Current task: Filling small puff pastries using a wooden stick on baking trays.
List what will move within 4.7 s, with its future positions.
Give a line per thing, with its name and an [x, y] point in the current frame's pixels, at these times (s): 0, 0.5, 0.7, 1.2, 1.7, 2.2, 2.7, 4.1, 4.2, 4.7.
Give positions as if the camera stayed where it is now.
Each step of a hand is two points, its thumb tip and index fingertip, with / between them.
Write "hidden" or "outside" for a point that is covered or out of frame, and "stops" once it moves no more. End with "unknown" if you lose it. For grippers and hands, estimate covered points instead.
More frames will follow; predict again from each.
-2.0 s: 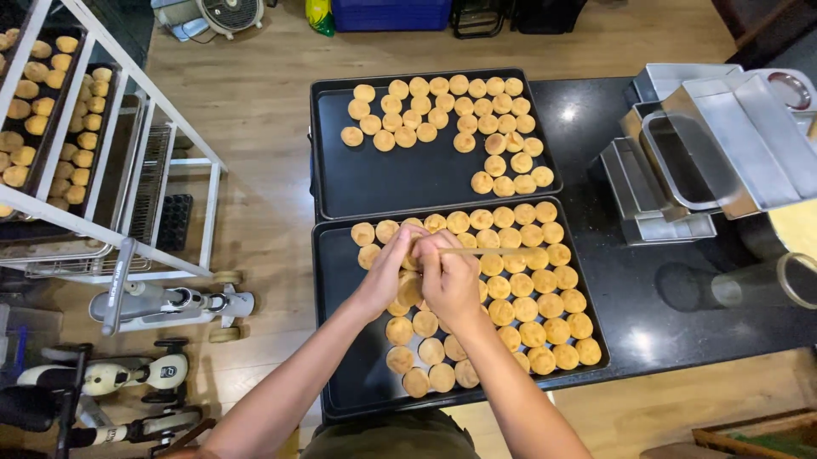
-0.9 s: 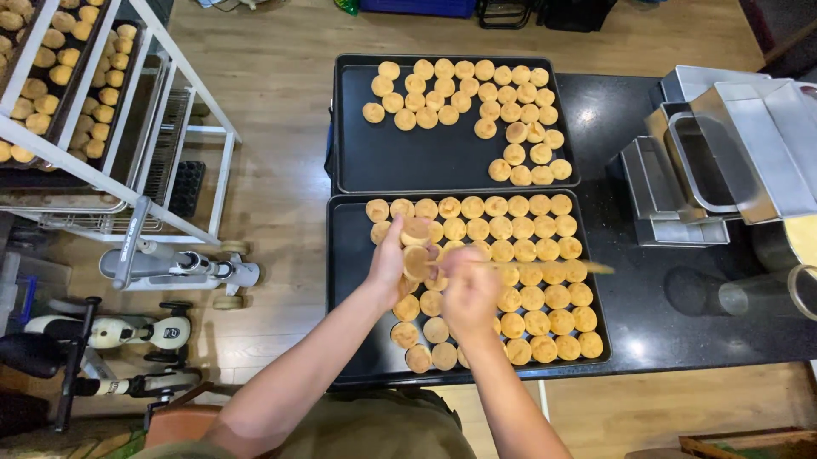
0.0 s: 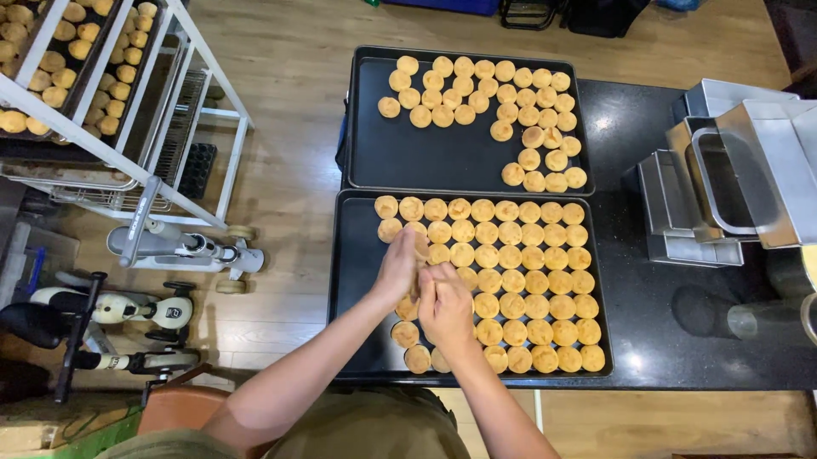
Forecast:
wooden stick: [479, 271] [473, 272] [475, 276] [511, 266] [544, 252] [636, 246] [642, 250] [526, 274] [579, 307] [516, 287]
small round puff pastry: [417, 246] [409, 260] [374, 250] [382, 258] [393, 252] stops
small round puff pastry: [416, 277] [411, 287] [403, 286] [385, 282] [393, 279] stops
small round puff pastry: [529, 159] [529, 159] [529, 159] [529, 159] [529, 159] [531, 147] hidden [441, 238] [433, 232] [430, 241]
small round puff pastry: [513, 173] [513, 173] [513, 173] [513, 173] [513, 173] [515, 161] hidden [435, 273] [430, 267] [425, 276]
left hand: [404, 230]/[421, 237] [399, 243]/[405, 243] [387, 244]/[373, 247] [385, 260]/[362, 248] [397, 244]/[373, 238] [508, 175]/[531, 147] [521, 155]/[518, 137] [428, 215]/[454, 225] [419, 213]/[446, 223] [415, 224]/[440, 229]
right hand: [424, 273]/[424, 291] [433, 270]/[421, 289] [434, 272]/[424, 292] [471, 263]/[456, 278] [512, 242]/[496, 255] [604, 227]/[580, 239] [611, 232]/[588, 240] [478, 237]/[462, 249] [504, 258]/[484, 275] [449, 269]/[436, 280]

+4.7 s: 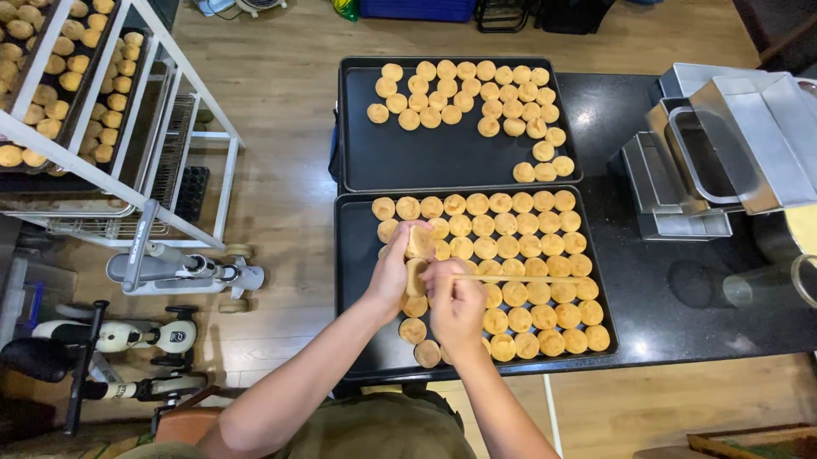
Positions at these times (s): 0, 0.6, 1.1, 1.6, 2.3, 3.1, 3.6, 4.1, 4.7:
wooden stick: [504, 278] [516, 278] [500, 271] [486, 282] [478, 266] [483, 259] [490, 273] [510, 259] [637, 253]
small round puff pastry: [419, 241] [379, 311] hidden hidden hidden hidden [381, 310] [381, 310] hidden
small round puff pastry: [416, 275] [434, 290] [420, 284] [420, 276] [421, 284] [421, 287] hidden hidden hidden
small round puff pastry: [545, 172] [545, 172] [545, 172] [545, 172] [545, 172] [545, 172] [545, 172] [545, 172] [527, 159]
left hand: [403, 226]/[427, 229] [392, 315]/[370, 300] [417, 267]/[417, 257] [410, 250]/[432, 269] [419, 256]/[427, 278] [421, 263]/[427, 275] [376, 313]/[359, 318] [394, 311]/[371, 299] [534, 169]/[536, 165]
right hand: [438, 266]/[427, 278] [474, 271]/[457, 287] [456, 266]/[439, 281] [437, 267]/[431, 280] [441, 263]/[432, 280] [451, 262]/[438, 283] [453, 268]/[440, 285] [475, 254]/[461, 266] [606, 235]/[586, 244]

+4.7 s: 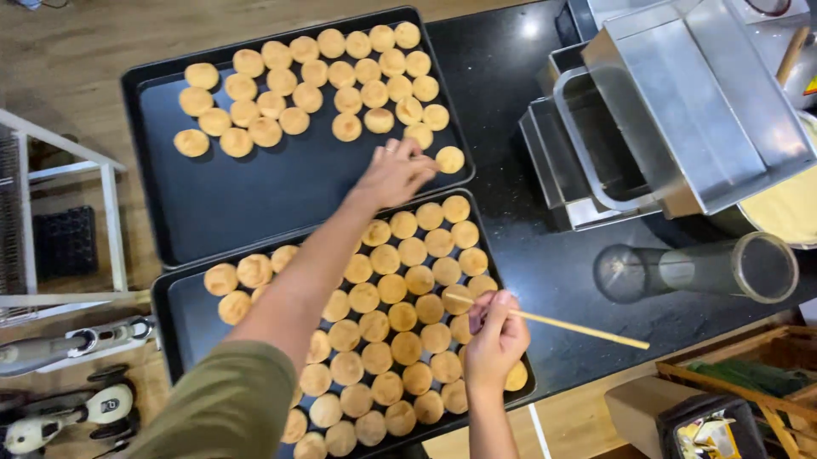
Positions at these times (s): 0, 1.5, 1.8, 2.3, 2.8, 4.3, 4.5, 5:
wooden stick: [543, 320] outside outside outside outside outside outside outside
small round puff pastry: [421, 166] outside outside outside outside outside [202, 451] [200, 354]
small round puff pastry: hidden [175, 442] outside outside outside hidden hidden hidden
left hand: [431, 178]/[435, 170] [147, 407]/[201, 405] [137, 430]/[190, 435] [173, 431]/[220, 415] [142, 419]/[203, 412] [203, 446]/[247, 432] outside/[237, 449] [214, 371]/[223, 365]
right hand: [503, 295]/[480, 308] outside outside outside outside outside outside [257, 458]/outside

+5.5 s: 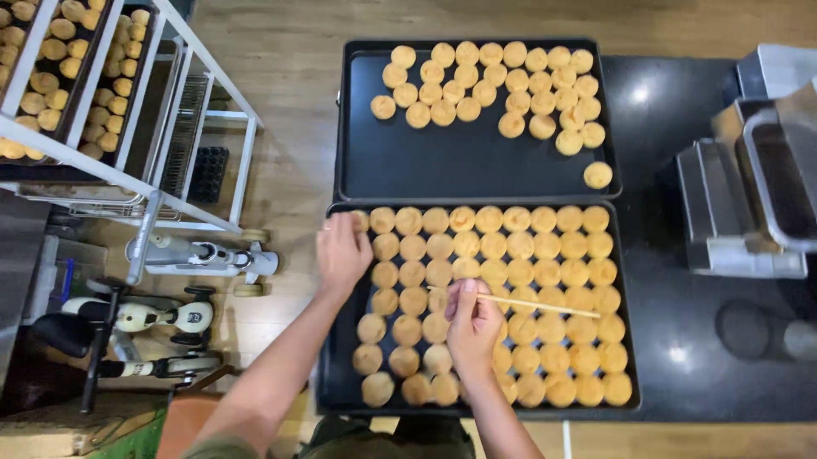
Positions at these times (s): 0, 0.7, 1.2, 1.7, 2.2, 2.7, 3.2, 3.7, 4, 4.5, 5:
wooden stick: [513, 301] [562, 230] [565, 177] [480, 216] [448, 241] [455, 262] [461, 278] [465, 291] [524, 244] [566, 223] [596, 185]
small round puff pastry: [417, 115] [419, 133] [452, 148] [428, 203] [392, 237] [361, 267] [380, 283] [365, 259] [366, 257] [367, 254] [368, 250]
small round puff pastry: [383, 107] [418, 149] [443, 180] [428, 244] [399, 273] [374, 298] hidden hidden hidden hidden hidden
small round puff pastry: [443, 113] [443, 113] [443, 113] [443, 113] [443, 113] [443, 113] [443, 113] [443, 113] [443, 113] [445, 139] [471, 156]
small round puff pastry: [405, 94] [405, 94] [405, 94] [405, 94] [405, 94] [405, 94] [405, 94] [405, 94] [405, 94] [430, 135] [465, 189]
left hand: [359, 234]/[355, 225] [429, 156]/[409, 126] [431, 135]/[445, 144] [410, 186]/[442, 194] [375, 239]/[407, 243] [346, 245]/[389, 249] [361, 265]/[395, 271] [383, 260]/[359, 253] [401, 207]/[382, 185] [448, 159]/[444, 133] [439, 151]/[465, 161]
right hand: [466, 283]/[450, 296] [527, 219]/[510, 231] [524, 166]/[504, 182] [449, 193]/[443, 212] [389, 249]/[391, 260] [376, 301]/[372, 315] [377, 309]/[376, 319] [422, 286]/[413, 304] [479, 234]/[461, 251] [529, 212]/[512, 226] [541, 158]/[518, 175]

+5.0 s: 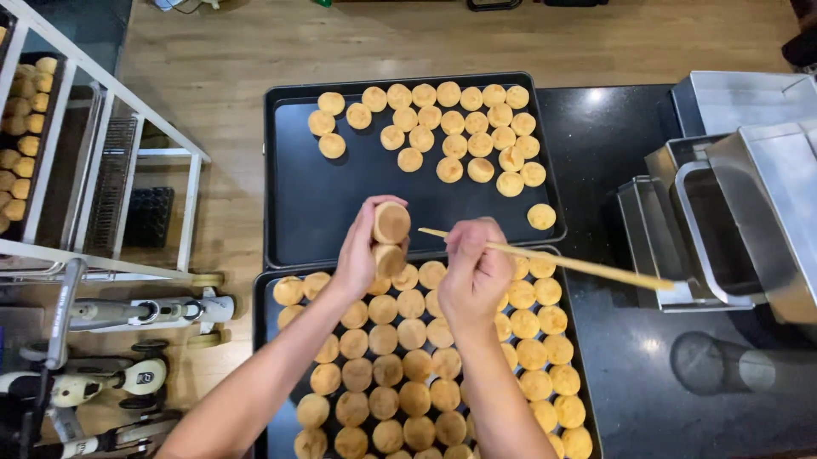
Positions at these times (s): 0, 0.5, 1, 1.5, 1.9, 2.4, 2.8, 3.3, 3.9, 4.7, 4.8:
wooden stick: [539, 256] [452, 321] [435, 355] [387, 458] outside [359, 442] [380, 419] [475, 292] [513, 242] [427, 350] [411, 307]
small round puff pastry: [392, 222] [337, 325] [334, 369] [306, 360] [314, 343] [305, 361] [302, 368] hidden hidden hidden hidden
small round puff pastry: [388, 260] [326, 384] [307, 442] [281, 440] [297, 416] [301, 425] [310, 429] [267, 441] stops
small round puff pastry: [322, 122] [322, 122] [322, 122] [322, 122] [322, 122] [322, 122] [322, 122] [322, 122] [352, 144] [325, 296] [318, 336]
small round puff pastry: [332, 145] [332, 145] [332, 145] [332, 145] [332, 145] [332, 145] [332, 145] [332, 145] [332, 209] [334, 354] [321, 375]
left hand: [365, 204]/[399, 209] [326, 291]/[370, 288] [331, 339]/[361, 333] [296, 323]/[341, 336] [292, 327]/[325, 312] [290, 343]/[309, 339] [327, 365]/[308, 352] [345, 199]/[305, 177] [370, 151]/[356, 138] [337, 276]/[372, 266] [333, 301]/[362, 288]
right hand: [473, 224]/[451, 241] [354, 312]/[353, 326] [349, 361]/[354, 369] [348, 434]/[336, 437] [298, 445]/[297, 445] [309, 428]/[308, 432] [334, 410]/[330, 422] [416, 278]/[399, 291] [473, 230]/[455, 244] [344, 310]/[346, 325] [333, 319]/[343, 339]

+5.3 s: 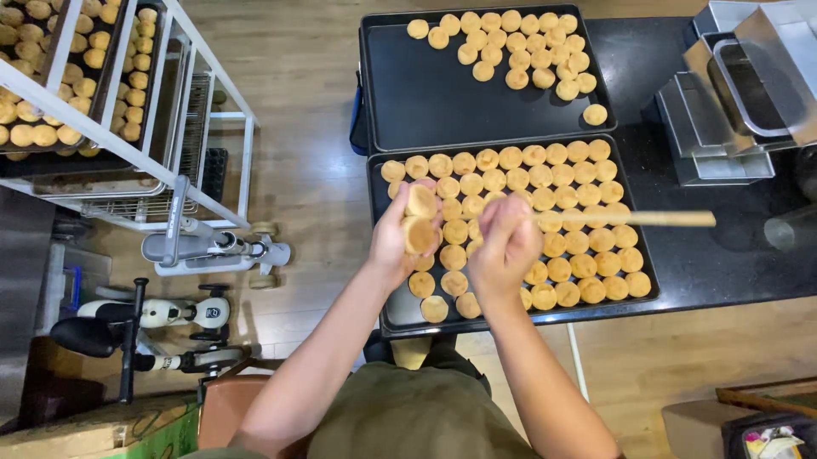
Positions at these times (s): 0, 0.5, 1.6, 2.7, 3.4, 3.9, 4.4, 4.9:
wooden stick: [594, 218] [483, 257] [528, 235] [619, 106] [643, 97] [564, 117] [530, 168] [546, 226]
small round puff pastry: [421, 201] [420, 219] [416, 281] hidden hidden hidden hidden hidden
small round puff pastry: [419, 235] [413, 252] hidden hidden [414, 306] stops
small round puff pastry: [517, 79] [517, 79] [517, 79] [517, 79] [524, 109] [484, 157] [470, 173] [457, 188]
small round puff pastry: [483, 71] [483, 71] hidden hidden [529, 126] [483, 177] [468, 199] [454, 219]
left hand: [407, 184]/[437, 188] [401, 204]/[432, 204] [422, 296]/[405, 281] [507, 99]/[492, 64] [509, 91]/[531, 97] [476, 135]/[493, 145] [462, 177]/[477, 188] [437, 174]/[466, 190]
right hand: [504, 202]/[486, 225] [423, 246]/[418, 257] [474, 241]/[461, 263] [587, 101]/[568, 117] [599, 81]/[580, 98] [514, 120]/[505, 141] [480, 170]/[480, 194] [512, 205]/[494, 219]

